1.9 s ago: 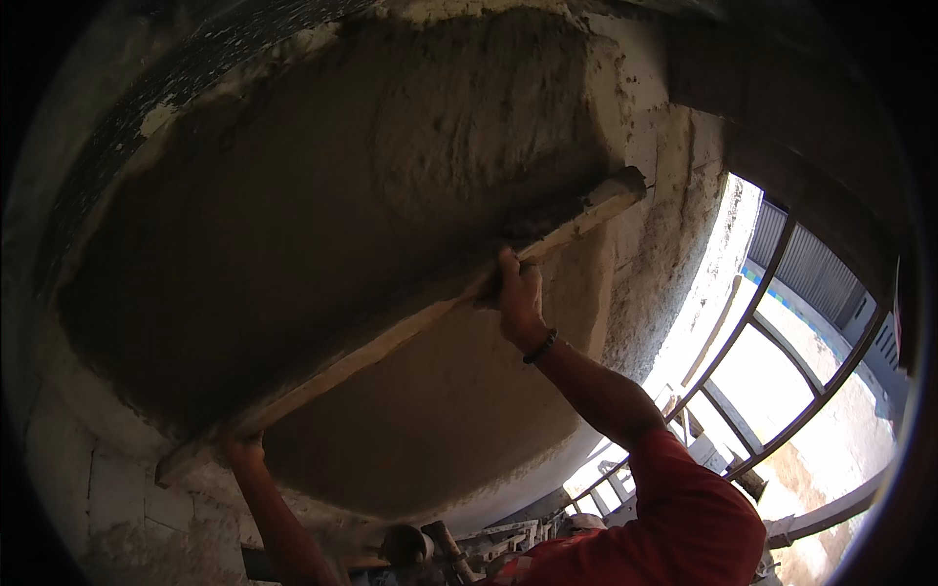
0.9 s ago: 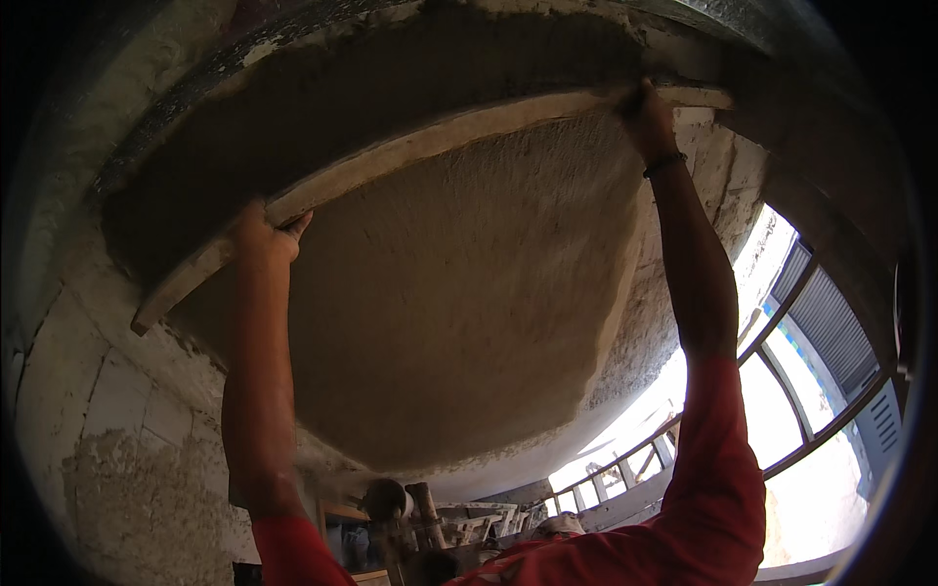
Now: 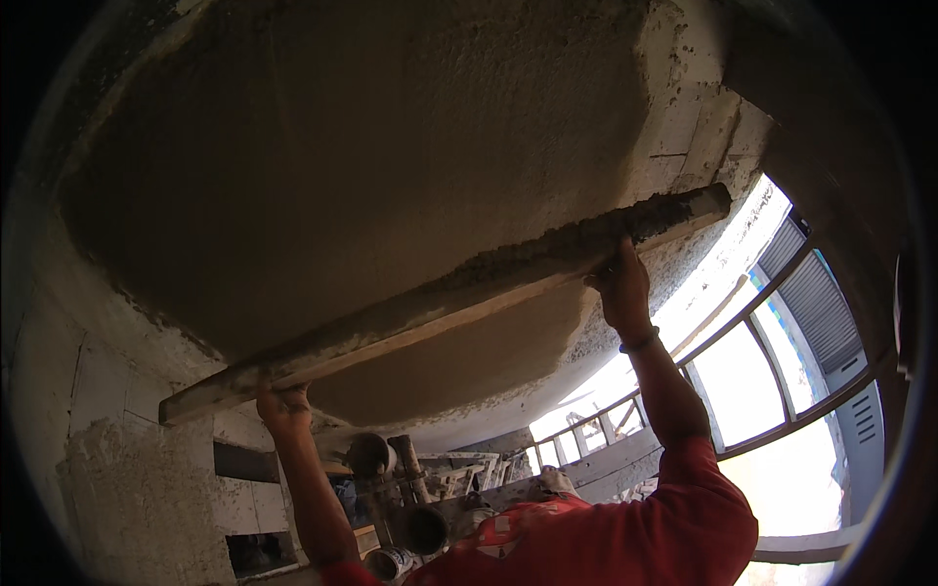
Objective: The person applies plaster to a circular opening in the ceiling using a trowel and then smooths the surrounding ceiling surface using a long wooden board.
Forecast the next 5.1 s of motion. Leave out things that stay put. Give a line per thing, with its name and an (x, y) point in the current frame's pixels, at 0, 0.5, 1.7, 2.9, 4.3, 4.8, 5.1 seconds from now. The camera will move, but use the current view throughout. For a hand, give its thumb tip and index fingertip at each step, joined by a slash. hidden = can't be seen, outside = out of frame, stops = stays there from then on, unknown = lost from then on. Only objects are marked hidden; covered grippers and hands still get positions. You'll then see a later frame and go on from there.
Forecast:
long wooden screed board: (447, 303) (464, 397) (455, 574) outside outside outside outside
left hand: (262, 367)/(268, 356) (336, 461)/(339, 449) outside outside outside outside outside
right hand: (614, 242)/(604, 243) (584, 334)/(594, 308) (503, 501)/(474, 483) (427, 569)/(431, 579) outside (423, 537)/(403, 546) (407, 534)/(408, 529)

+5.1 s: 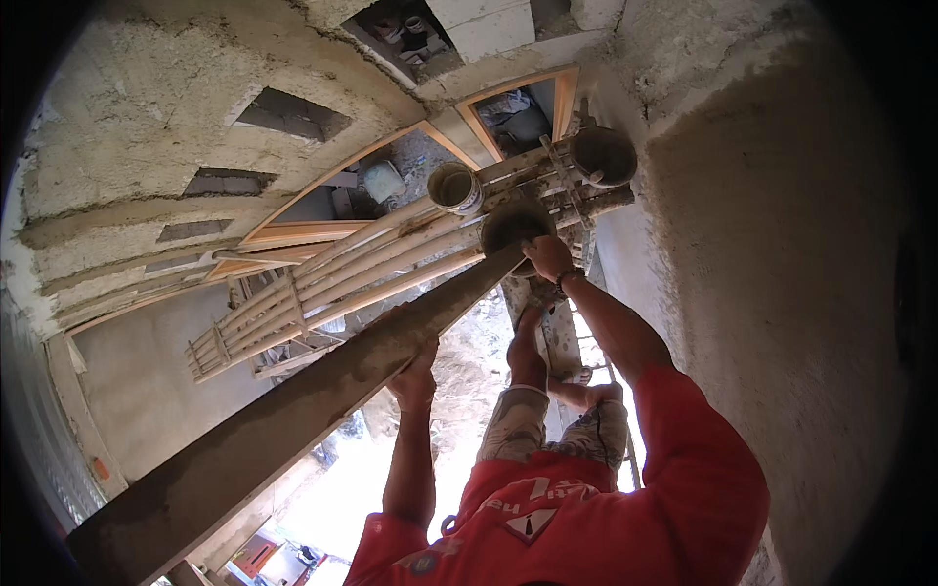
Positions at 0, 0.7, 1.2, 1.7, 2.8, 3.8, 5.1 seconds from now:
long wooden screed board: (410, 328) (457, 360) (635, 412) hidden hidden hidden hidden
left hand: (429, 341)/(400, 320) (325, 468)/(298, 419) (553, 386)/(538, 317) unknown
right hand: (526, 252)/(533, 250) (577, 308)/(558, 300) (677, 463)/(686, 453) unknown

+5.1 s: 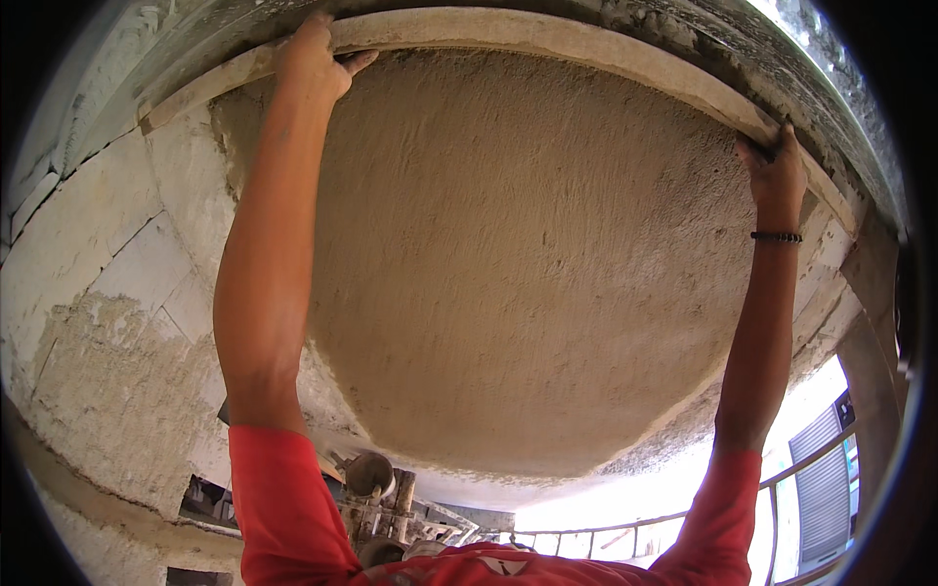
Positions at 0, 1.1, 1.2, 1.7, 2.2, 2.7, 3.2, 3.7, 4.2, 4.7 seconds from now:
long wooden screed board: (535, 32) (522, 65) (523, 51) (539, 53) (527, 269) (544, 294) (620, 170) (566, 256) (616, 151) (596, 193)
left hand: (321, 16)/(320, 25) (310, 40)/(313, 52) (305, 27)/(306, 38) (303, 36)/(299, 46) (319, 238)/(326, 236) (321, 279)/(331, 277) (372, 169)/(379, 173) (323, 240)/(329, 243) (370, 138)/(375, 147) (329, 190)/(336, 196)
right hand: (785, 127)/(769, 128) (757, 156)/(743, 155) (743, 145)/(748, 146) (770, 136)/(750, 136) (686, 290)/(670, 292) (675, 293)/(672, 298) (786, 184)/(766, 190) (714, 248)/(701, 260) (784, 175)/(770, 181) (758, 195)/(739, 207)

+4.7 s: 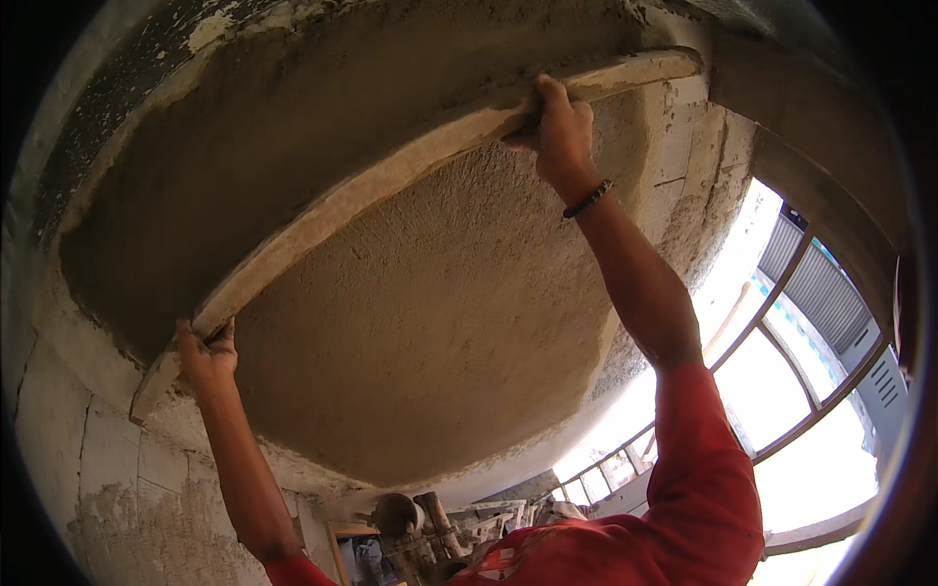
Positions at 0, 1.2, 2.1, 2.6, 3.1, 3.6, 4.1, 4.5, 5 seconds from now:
long wooden screed board: (366, 186) (410, 380) (275, 176) (325, 203) (323, 112) (382, 255) (425, 344) (468, 407) (482, 440)
left hand: (177, 316)/(189, 315) (287, 421)/(292, 419) (132, 251)/(142, 255) (144, 280)/(157, 278) (135, 236)/(146, 242) (142, 252)/(163, 248) (271, 392)/(277, 389) (349, 446)/(350, 439) (391, 469)/(391, 462)
right hand: (537, 79)/(531, 103) (524, 336)/(520, 343) (511, 123)/(546, 82) (527, 127)/(516, 143) (536, 37)/(541, 35) unknown

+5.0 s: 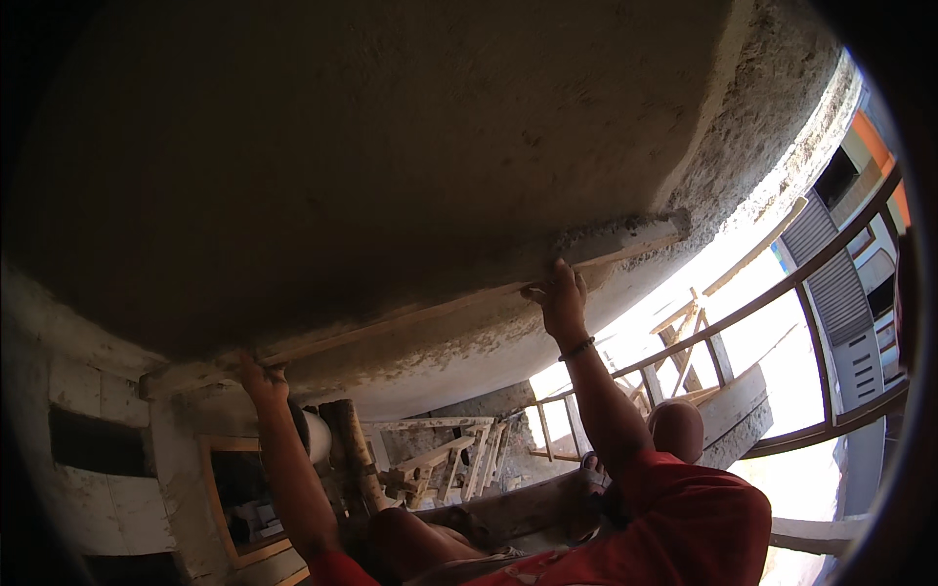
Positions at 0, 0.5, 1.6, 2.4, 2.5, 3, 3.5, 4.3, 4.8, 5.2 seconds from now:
long wooden screed board: (418, 303) (419, 244) (394, 53) (303, 182) (343, 227) (299, 258) (169, 108) hidden (747, 127) (417, 294)
left hand: (238, 350)/(247, 337) (221, 331)/(230, 320) (121, 259)/(135, 248) (190, 260)/(206, 253) (228, 281)/(237, 276) (201, 286)/(202, 288) unknown
right hand: (560, 260)/(554, 262) (594, 182)/(581, 180) outside (641, 86)/(655, 55) (624, 143)/(625, 125) (592, 215)/(570, 214) (559, 95)/(518, 86) unknown

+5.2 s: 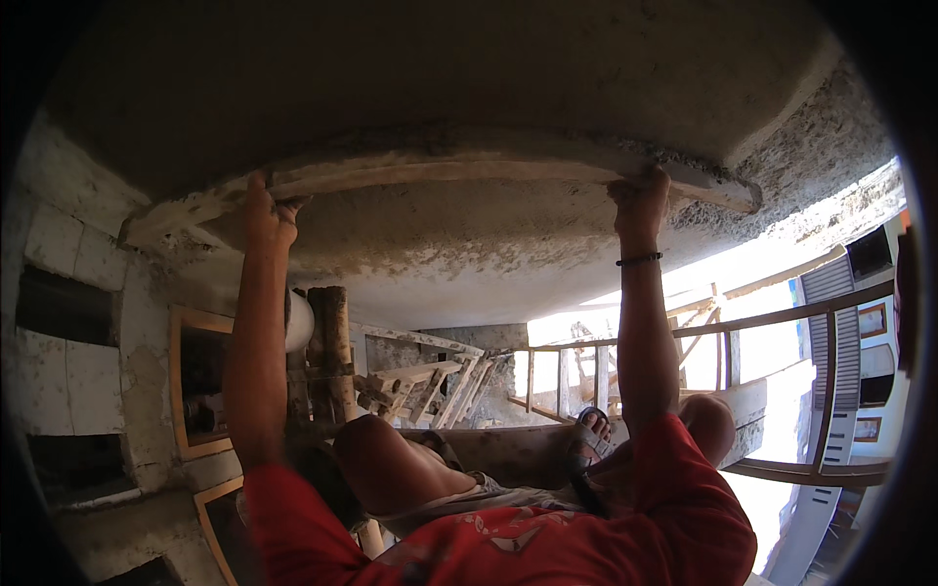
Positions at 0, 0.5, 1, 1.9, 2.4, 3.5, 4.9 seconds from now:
long wooden screed board: (457, 158) (434, 232) (424, 277) (528, 293) (466, 337) outside hidden
left hand: (253, 172)/(265, 166) (304, 241)/(312, 236) (321, 274)/(327, 267) (485, 311)/(488, 307) (335, 354)/(338, 342) outside unknown
right hand: (634, 168)/(634, 161) (588, 224)/(578, 222) (566, 284)/(556, 278) (723, 278)/(717, 283) (643, 326)/(635, 326) (646, 551)/(623, 511) outside

